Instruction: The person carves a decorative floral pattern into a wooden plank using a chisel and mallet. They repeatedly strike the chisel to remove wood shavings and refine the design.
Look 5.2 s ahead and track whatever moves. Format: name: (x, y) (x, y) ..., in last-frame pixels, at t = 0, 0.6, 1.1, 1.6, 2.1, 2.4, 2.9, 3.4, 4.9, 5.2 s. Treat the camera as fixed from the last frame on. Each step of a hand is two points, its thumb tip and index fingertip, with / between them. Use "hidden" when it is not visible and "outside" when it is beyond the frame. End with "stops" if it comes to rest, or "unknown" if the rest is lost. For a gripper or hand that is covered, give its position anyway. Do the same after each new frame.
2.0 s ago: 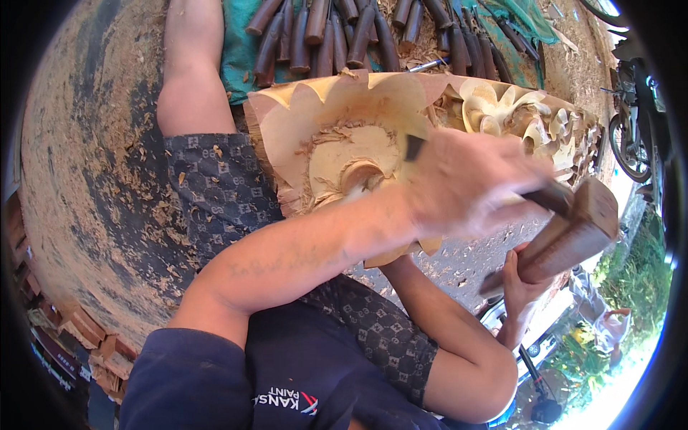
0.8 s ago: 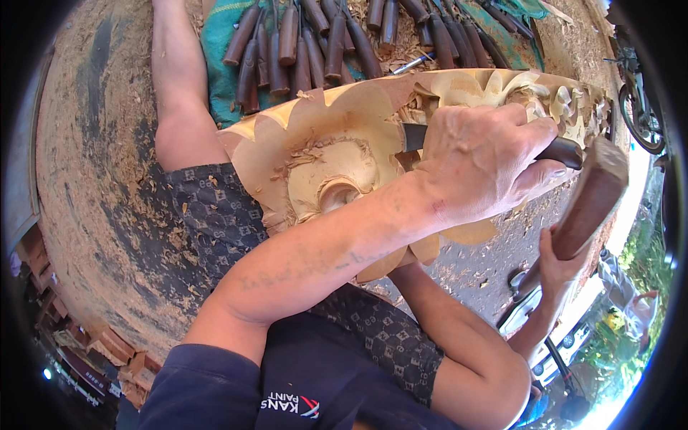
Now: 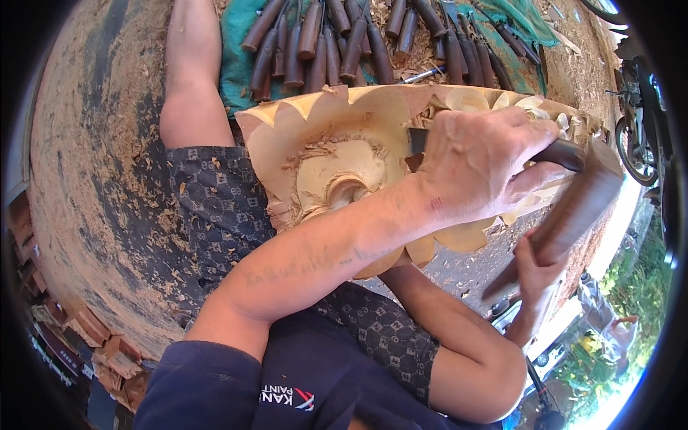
wooden mallet: (562, 224) (573, 254) (569, 247) (586, 240) (596, 275) (574, 260) (588, 262) (589, 232) (516, 292) (554, 266)
wide flat chisel with dark handle: (500, 148) (498, 169) (502, 160) (479, 159) (498, 187) (503, 184) (499, 177) (494, 174) (344, 244) (481, 216)
left hand: (547, 172)/(543, 131) (536, 202)/(539, 168) (544, 190)/(548, 153) (535, 188)/(537, 149) (544, 226)/(540, 188) (549, 225)/(543, 184) (547, 215)/(548, 170) (542, 212)/(543, 164) (395, 279)/(383, 243) (516, 262)/(528, 226)
right hand: (528, 233)/(544, 227) (560, 245)/(561, 239) (533, 246)/(548, 236) (546, 250)/(579, 229) (575, 265)/(586, 253) (535, 255)/(549, 245) (552, 251)/(568, 243) (553, 248)/(568, 240) (500, 266)/(507, 263) (503, 260)/(518, 249)

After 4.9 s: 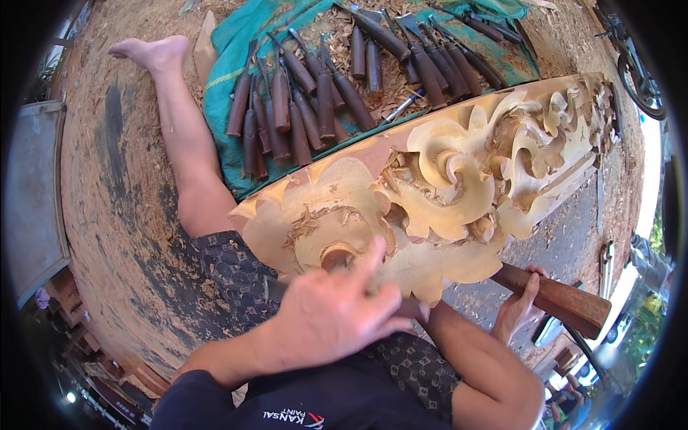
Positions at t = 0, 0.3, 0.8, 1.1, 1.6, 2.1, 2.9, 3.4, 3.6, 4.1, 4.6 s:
wooden mallet: (554, 298) (586, 265) (610, 278) (622, 263) (600, 232) (616, 261) (610, 263) (617, 242) (610, 185) (620, 197) (629, 210)
wide flat chisel with dark handle: (346, 301) (477, 251) (487, 213) (490, 203) (483, 203) (476, 193) (488, 190) (490, 169) (453, 168) (484, 164) (480, 153)
left hand: (401, 324)/(381, 296) (522, 290)/(528, 252) (541, 242)/(522, 210) (545, 231)/(521, 203) (543, 229)/(517, 197) (537, 216)/(517, 174) (542, 217)/(523, 188) (548, 188)/(521, 164) (522, 176)/(492, 156) (547, 184)/(514, 157) (541, 164)/(511, 134)
right hand: (533, 275)/(541, 269) (530, 272)/(547, 254) (589, 275)/(596, 258) (583, 264)/(596, 256) (554, 271)/(575, 242) (578, 260)/(589, 244) (594, 258)/(602, 242) (588, 236)/(605, 210) (582, 222)/(604, 202) (582, 231)/(598, 204) (598, 211)/(616, 181)

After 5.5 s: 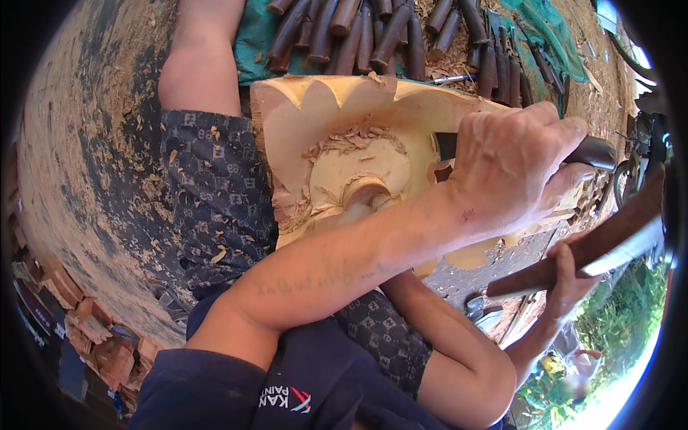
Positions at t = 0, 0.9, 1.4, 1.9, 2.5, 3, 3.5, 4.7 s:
wooden mallet: (591, 249) (615, 251) (586, 228) (597, 297) (594, 268) (496, 262) (477, 261) (479, 240)
wide flat chisel with dark handle: (527, 148) (533, 171) (502, 158) (525, 186) (507, 171) (345, 228) (352, 306) hidden
left hand: (570, 173)/(567, 135) (585, 214)/(586, 159) (562, 187)/(556, 141) (572, 226)/(578, 177) (551, 208)/(554, 164) (389, 258)/(389, 222) (376, 339)/(390, 315) (368, 35)/(405, 33)
right hand: (558, 246)/(580, 231) (575, 263)/(606, 256) (554, 265)/(591, 246) (576, 284)/(583, 276) (555, 269)/(578, 255) (470, 255)/(491, 255) (439, 249)/(466, 254) (443, 239)/(475, 250)

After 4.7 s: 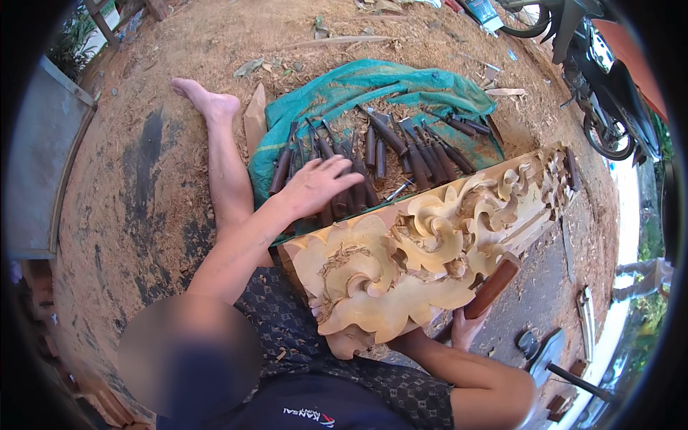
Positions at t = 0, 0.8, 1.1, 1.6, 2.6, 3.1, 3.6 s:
wooden mallet: (489, 288) (485, 291) (486, 288) (484, 291) (485, 295) (563, 309) (611, 315)
narrow chisel with brown handle: (284, 163) (269, 164) (283, 166) (296, 164) stops
long gouge with reddish-brown handle: (313, 169) (313, 169) (313, 169) (313, 169) (313, 169) (293, 111) (434, 322)
left hand: (333, 188)/(354, 176) (251, 175)/(254, 170) (277, 185)/(273, 173) (290, 193)/(286, 185) (300, 193)/(317, 181) (295, 116)/(293, 105) (466, 367)/(490, 356)
right hand: (459, 305)/(490, 298) (458, 306)/(483, 299) (457, 304)/(485, 295) (456, 306)/(485, 295) (457, 308)/(482, 300) (534, 323)/(552, 312) (570, 328)/(579, 322)

